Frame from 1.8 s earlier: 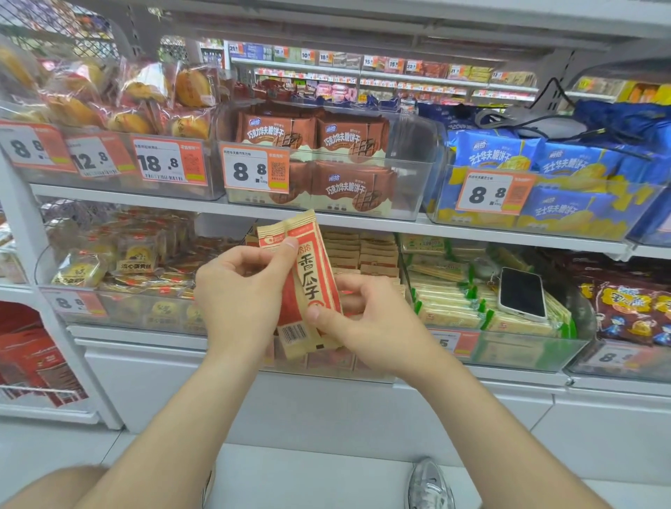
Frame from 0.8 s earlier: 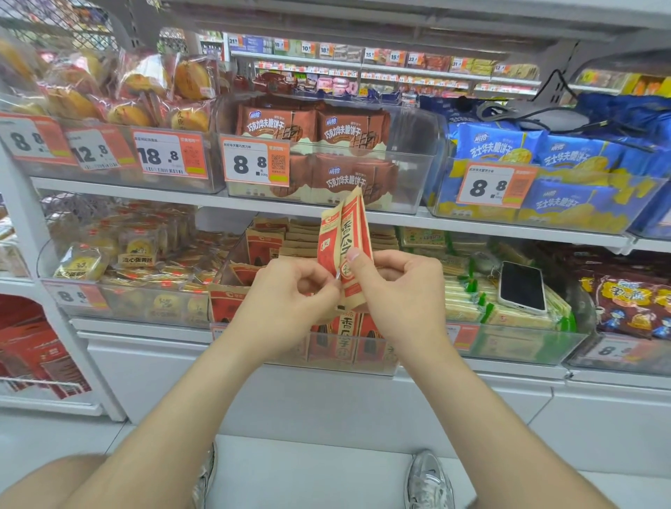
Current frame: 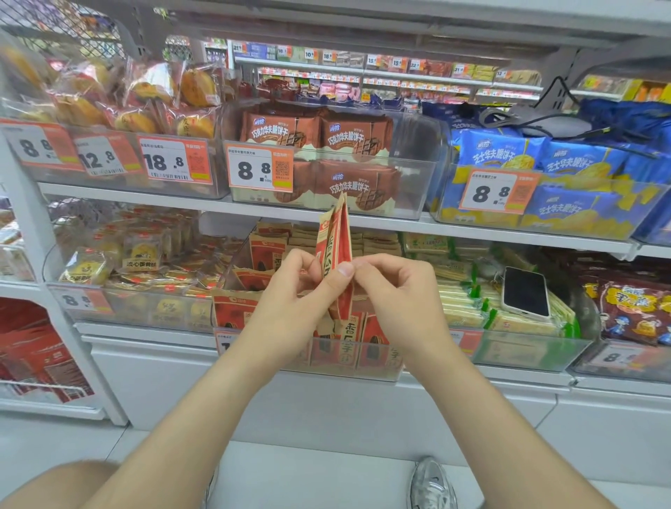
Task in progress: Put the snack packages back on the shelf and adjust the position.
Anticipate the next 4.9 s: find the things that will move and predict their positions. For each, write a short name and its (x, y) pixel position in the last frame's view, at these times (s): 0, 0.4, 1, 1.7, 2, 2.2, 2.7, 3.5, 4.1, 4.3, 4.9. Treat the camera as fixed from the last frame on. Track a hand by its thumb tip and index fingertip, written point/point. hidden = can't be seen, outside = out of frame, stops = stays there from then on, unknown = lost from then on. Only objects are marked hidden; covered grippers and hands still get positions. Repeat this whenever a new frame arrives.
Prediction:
red and tan sunflower seed packet: (337, 259) (361, 284) (348, 282) (328, 268) (328, 265) (321, 272) (352, 308) (338, 234) (261, 258) (259, 256) (255, 271)
left hand: (348, 264)/(320, 283) (369, 323)/(362, 236) (358, 323)/(342, 239) (314, 261)/(325, 254) (317, 259)/(317, 248) (321, 249)/(303, 244) (341, 271)/(364, 265) (240, 248)/(248, 243) (249, 290)/(242, 280) (257, 300)/(246, 284) (244, 290)/(260, 280)
right hand: (358, 267)/(341, 269) (372, 243)/(369, 251) (389, 248)/(356, 250) (355, 278)/(346, 281) (354, 274)/(348, 276) (337, 288)/(343, 286) (380, 249)/(370, 281) (341, 229)/(377, 222) (274, 254)/(261, 246) (273, 252)/(258, 254) (272, 258)/(263, 253)

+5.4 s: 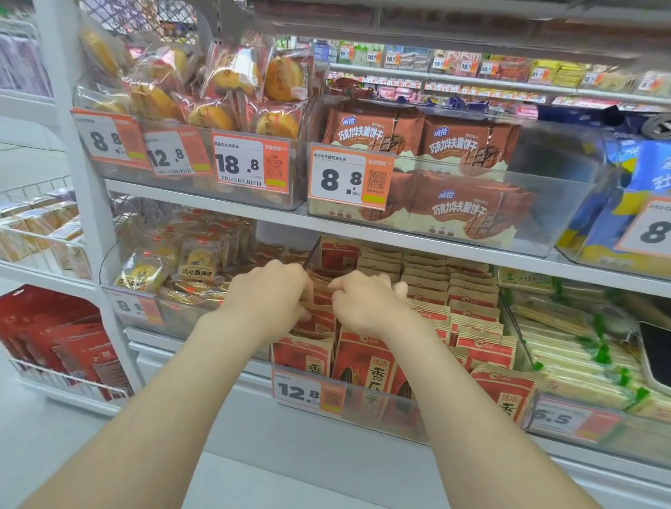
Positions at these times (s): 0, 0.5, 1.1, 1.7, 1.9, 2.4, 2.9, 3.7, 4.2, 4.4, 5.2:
red and tan sunflower seed packet: (331, 272) (331, 272) (331, 272) (331, 272) (331, 272) (331, 272) (322, 274) (355, 248) (446, 366) (443, 343) (468, 365)
left hand: (307, 307)/(311, 294) (304, 309)/(313, 303) (306, 312)/(319, 300) (298, 315)/(307, 318) (301, 312)/(314, 309) (308, 311)/(312, 291) (307, 314)/(310, 300) (294, 277)/(305, 269) (453, 290)/(460, 297) (440, 276)/(445, 284) (483, 294)/(492, 331)
right hand: (344, 292)/(325, 291) (342, 282)/(341, 271) (333, 286)/(338, 277) (329, 282)/(333, 278) (332, 278)/(336, 281) (353, 259)/(340, 244) (333, 281)/(329, 263) (382, 225)/(379, 220) (491, 269)/(498, 270) (488, 266)/(466, 278) (517, 292)/(484, 302)

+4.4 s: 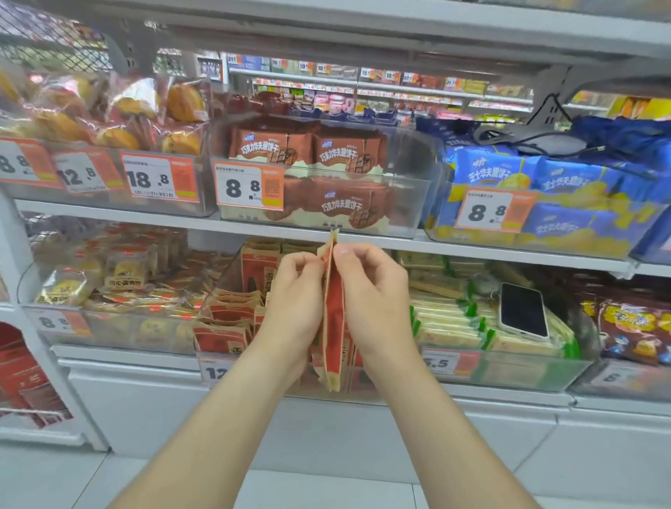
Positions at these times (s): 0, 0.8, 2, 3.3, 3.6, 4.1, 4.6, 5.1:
red and tan sunflower seed packet: (334, 313) (363, 333) (365, 256) (335, 279) (331, 280) (320, 311) (345, 330) (341, 327)
left hand: (318, 258)/(324, 265) (339, 267)/(352, 294) (356, 265)/(359, 291) (310, 272)/(335, 269) (307, 277)/(328, 276) (296, 269)/(322, 283) (329, 278)/(350, 290) (317, 275)/(339, 275)
right hand: (342, 246)/(330, 257) (371, 264)/(351, 275) (367, 256)/(366, 295) (340, 297)/(370, 260) (351, 306)/(348, 295) (343, 345)/(338, 301) (360, 290)/(353, 304) (365, 276)/(346, 300)

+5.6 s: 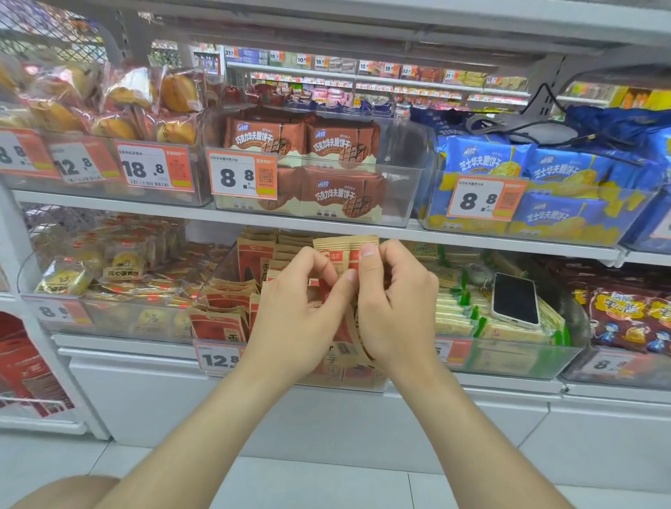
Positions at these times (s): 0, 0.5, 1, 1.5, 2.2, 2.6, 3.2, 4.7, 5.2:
red and tan sunflower seed packet: (347, 302) (345, 309) (324, 256) (346, 262) (326, 250) (338, 260) (327, 321) (311, 306) (326, 269)
left hand: (353, 271)/(335, 286) (335, 266)/(331, 286) (327, 270)/(301, 274) (337, 304)/(340, 314) (347, 285)/(313, 297) (341, 275)/(329, 294) (338, 260)/(336, 291) (277, 247)/(294, 271) (300, 250)/(326, 292)
right hand: (372, 247)/(373, 282) (372, 243)/(366, 281) (339, 271)/(330, 280) (346, 257)/(357, 294) (346, 286)/(330, 281) (347, 281)/(336, 285) (337, 286)/(328, 328) (323, 283)/(331, 297) (353, 257)/(340, 294)

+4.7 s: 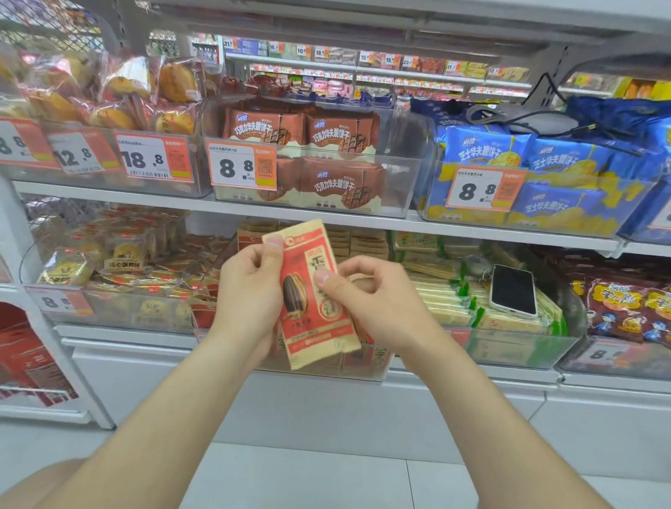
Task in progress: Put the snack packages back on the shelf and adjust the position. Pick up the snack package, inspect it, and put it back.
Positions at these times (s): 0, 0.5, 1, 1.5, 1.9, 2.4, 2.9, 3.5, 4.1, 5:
red and tan sunflower seed packet: (310, 294) (325, 257) (301, 237) (228, 231) (233, 275) (233, 287) (233, 287) (233, 287) (233, 287) hidden
red and tan sunflower seed packet: (253, 240) (253, 240) (253, 240) (253, 240) (253, 240) (253, 240) (253, 240) hidden hidden (286, 220)
left hand: (277, 236)/(293, 261) (300, 239)/(325, 281) (241, 234)/(254, 247) (227, 294)/(237, 262) (229, 296)/(234, 269) (213, 275)/(234, 259) (217, 281)/(237, 269) (227, 282)/(236, 275) (204, 289)/(232, 270) (190, 264)/(211, 254)
right hand: (322, 272)/(330, 286) (351, 246)/(338, 283) (315, 237)/(353, 213) (254, 235)/(256, 210) (251, 258)/(240, 265) (252, 255)/(255, 247) (252, 259)/(246, 255) (246, 269)/(243, 253) (250, 265)/(241, 263) (307, 188)/(299, 186)

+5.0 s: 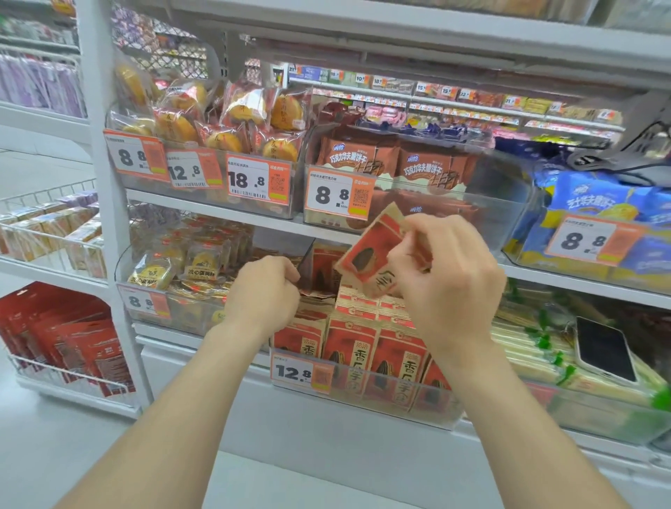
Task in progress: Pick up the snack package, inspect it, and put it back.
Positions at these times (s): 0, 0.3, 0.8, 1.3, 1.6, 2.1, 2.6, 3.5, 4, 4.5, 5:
red and tan sunflower seed packet: (380, 252) (401, 319) (410, 331) (443, 340) (415, 314) (452, 264) (419, 259) (431, 262) (438, 342) (430, 340) (437, 339)
left hand: (278, 285)/(295, 276) (373, 255)/(386, 265) (409, 258)/(404, 277) (451, 278)/(457, 301) (399, 254)/(424, 266) (463, 292)/(448, 311) (420, 292)/(420, 297) (414, 278)/(403, 289) (417, 285)/(447, 306) (417, 277)/(410, 271) (436, 290)/(432, 307)
right hand: (426, 229)/(414, 225) (440, 261)/(436, 239) (442, 274)/(420, 285) (467, 286)/(453, 291) (423, 319)/(423, 300) (468, 282)/(456, 312) (442, 291)/(430, 308) (441, 321)/(451, 272) (463, 296)/(447, 304) (465, 298)/(443, 294) (454, 291)/(454, 280)

